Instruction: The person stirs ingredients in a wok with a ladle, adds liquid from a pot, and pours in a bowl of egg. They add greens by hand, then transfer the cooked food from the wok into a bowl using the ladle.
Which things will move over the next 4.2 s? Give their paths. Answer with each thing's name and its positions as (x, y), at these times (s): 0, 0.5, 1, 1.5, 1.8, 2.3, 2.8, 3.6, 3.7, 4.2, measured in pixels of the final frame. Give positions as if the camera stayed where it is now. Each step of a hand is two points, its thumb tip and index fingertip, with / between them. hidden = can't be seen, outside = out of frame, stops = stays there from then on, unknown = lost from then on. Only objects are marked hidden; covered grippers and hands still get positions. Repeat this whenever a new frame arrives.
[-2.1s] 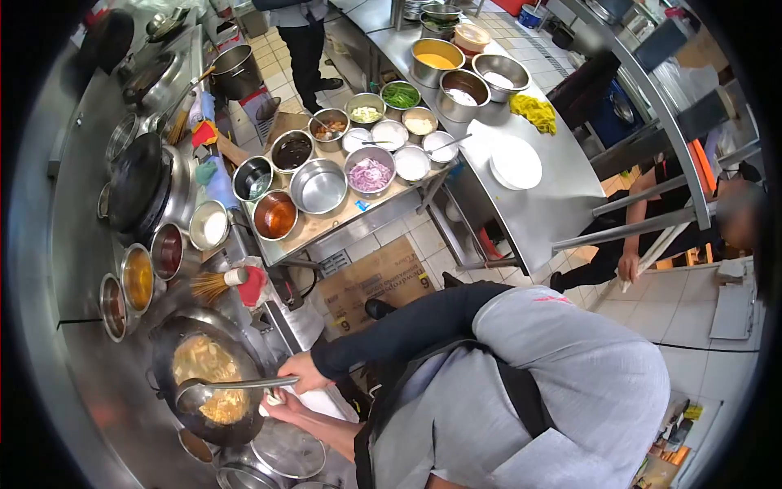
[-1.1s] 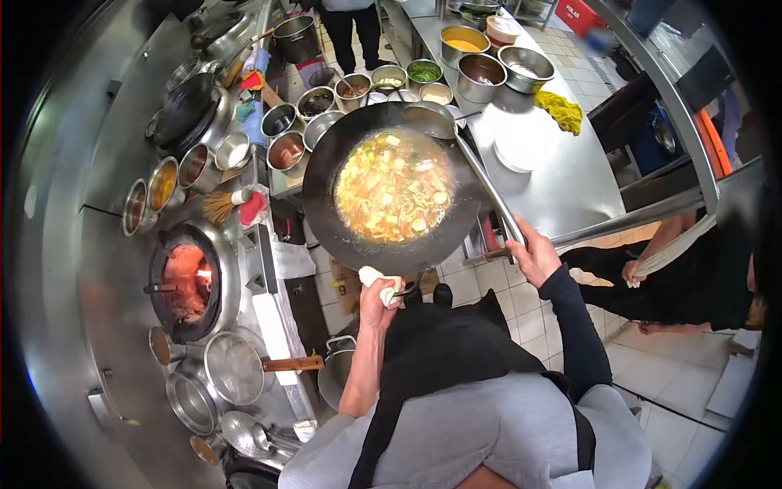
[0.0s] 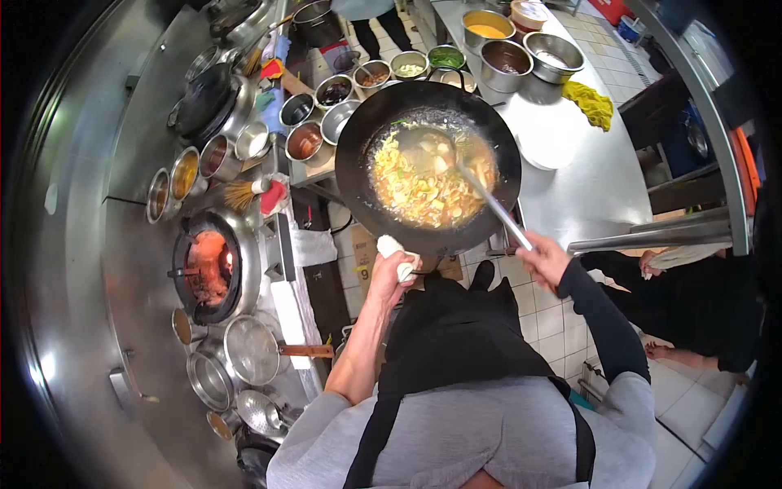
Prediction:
black wok: (428, 169) (438, 188) (475, 145) (472, 144) (480, 134) (479, 126) (458, 164) (415, 173) (413, 170) (426, 186)
long metal ladle: (479, 188) (472, 249) (590, 166) (596, 171) (589, 177) (598, 168) (494, 182) (517, 164) (511, 166) (452, 257)
white folded cloth: (396, 256) (404, 275) (432, 235) (428, 239) (430, 227) (430, 223) (412, 250) (383, 267) (386, 263) (402, 277)
left hand: (408, 256)/(409, 252) (417, 274)/(416, 273) (446, 235)/(441, 229) (440, 237)/(436, 231) (442, 226)/(442, 224) (443, 222)/(445, 223) (423, 252)/(422, 250) (397, 266)/(392, 261) (398, 260)/(393, 256) (414, 272)/(413, 272)
right hand: (521, 252)/(517, 237) (520, 284)/(498, 287) (631, 243)/(609, 233) (604, 223)/(596, 217) (579, 240)/(584, 227) (598, 250)/(588, 231) (558, 235)/(550, 210) (562, 231)/(561, 204) (544, 237)/(547, 211) (505, 288)/(482, 293)

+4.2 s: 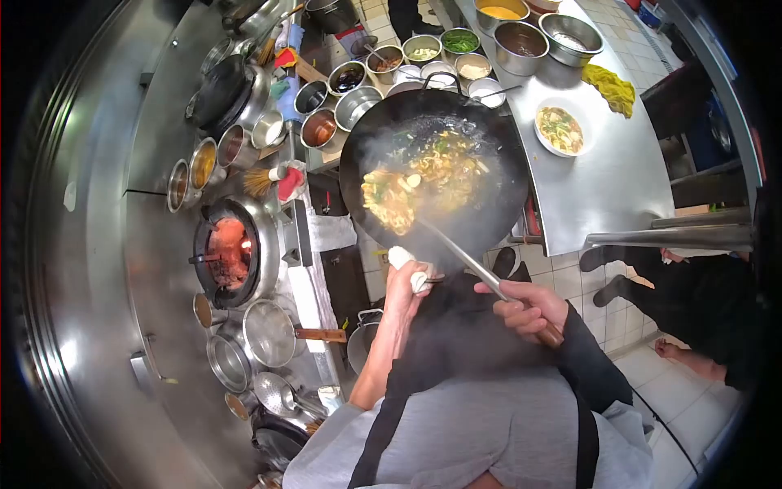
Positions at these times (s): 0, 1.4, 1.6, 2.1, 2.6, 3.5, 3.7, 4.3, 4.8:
black wok: (434, 175) (469, 138) (469, 138) (455, 138) (431, 158) (418, 149) (416, 159) (462, 150) (464, 160)
long metal ladle: (455, 249) (613, 162) (614, 162) (530, 150) (516, 191) (486, 218) (447, 248) (590, 199) (606, 174)
white folded cloth: (408, 267) (423, 227) (423, 226) (413, 232) (387, 244) (389, 237) (393, 249) (415, 240) (416, 249)
left hand: (420, 261)/(420, 262) (436, 226)/(436, 224) (436, 225)/(437, 223) (425, 232)/(423, 227) (401, 245)/(400, 240) (403, 237)/(399, 236) (407, 249)/(404, 248) (428, 240)/(428, 240) (429, 248)/(428, 243)
right hand: (508, 284)/(485, 288) (601, 239)/(616, 220) (591, 245)/(599, 224) (540, 223)/(549, 205) (575, 248)/(574, 222) (514, 279)/(508, 273) (496, 293)/(473, 294) (614, 271)/(596, 258) (593, 237)/(605, 222)

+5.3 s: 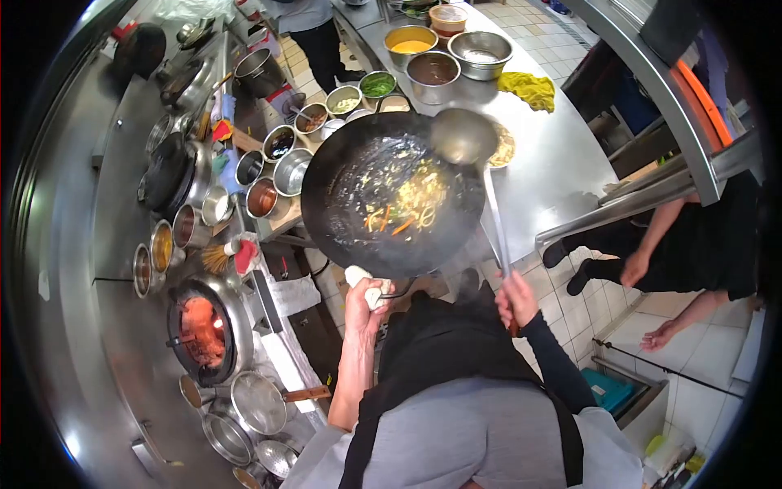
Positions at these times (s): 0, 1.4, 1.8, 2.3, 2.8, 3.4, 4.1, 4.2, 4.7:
black wok: (392, 194) (360, 229) (378, 258) (384, 308) (393, 260) (408, 243) (376, 254) (369, 261) (352, 282)
long metal ladle: (491, 199) (452, 204) (451, 300) (438, 329) (522, 226) (541, 175) (450, 271) (446, 270) (402, 333)
white folded cloth: (363, 284) (350, 321) (390, 336) (397, 383) (385, 349) (397, 333) (379, 338) (377, 344) (375, 346)
left hand: (376, 282)/(378, 279) (362, 319)/(357, 315) (402, 331)/(399, 331) (405, 377)/(403, 376) (396, 346)/(396, 344) (408, 328)/(409, 325) (391, 334)/(391, 332) (388, 337)/(387, 335) (385, 342)/(379, 340)
right hand: (505, 282)/(498, 273) (504, 253)/(504, 234) (503, 335)/(493, 333) (488, 347)/(476, 348) (548, 282)/(534, 273) (545, 241)/(548, 224) (509, 310)/(499, 288) (511, 309)/(501, 285) (467, 353)/(447, 353)

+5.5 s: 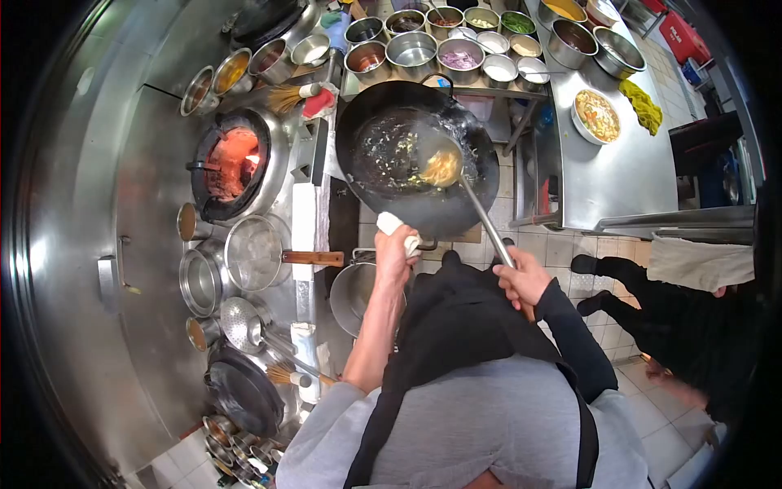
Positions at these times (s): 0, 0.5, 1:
black wok: (417, 159) (436, 189) (475, 124)
long metal ladle: (480, 213) (463, 224) (627, 163)
white folded cloth: (398, 231) (397, 254) (414, 201)
left hand: (411, 229)/(410, 232) (410, 247)/(415, 252) (423, 197)/(429, 204)
right hand: (498, 270)/(496, 260) (510, 276)/(492, 271) (626, 224)/(619, 212)

